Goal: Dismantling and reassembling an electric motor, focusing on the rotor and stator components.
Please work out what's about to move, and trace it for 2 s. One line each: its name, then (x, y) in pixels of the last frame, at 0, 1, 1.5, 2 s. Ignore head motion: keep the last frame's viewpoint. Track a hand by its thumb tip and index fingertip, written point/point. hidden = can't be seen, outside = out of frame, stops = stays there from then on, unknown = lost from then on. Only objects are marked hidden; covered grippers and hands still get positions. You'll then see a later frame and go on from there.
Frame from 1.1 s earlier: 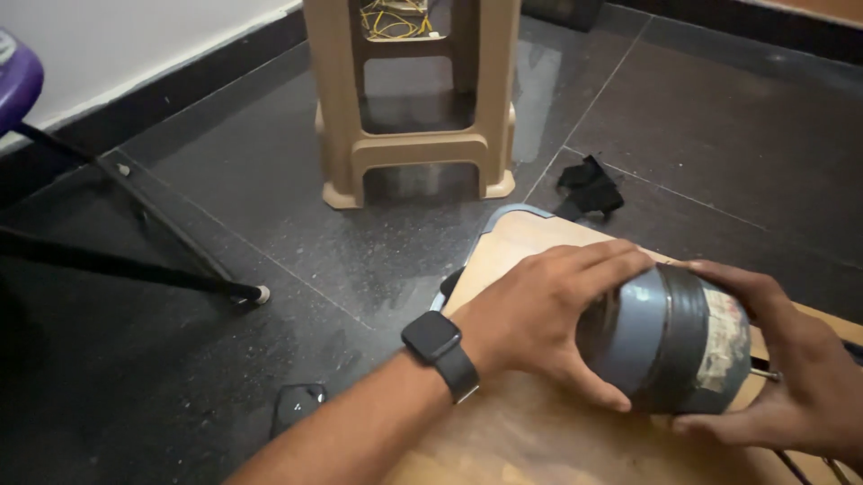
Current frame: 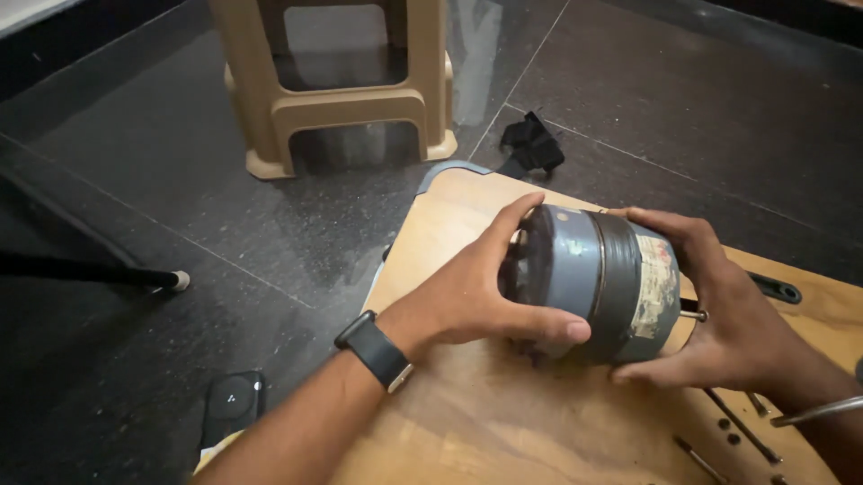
left hand: (568, 339)/(538, 197) (568, 360)/(554, 197) (569, 366)/(570, 206) (571, 365)/(575, 213)
right hand: (619, 383)/(636, 216) (624, 374)/(623, 216) (735, 314)/(637, 221) (787, 194)/(624, 225)

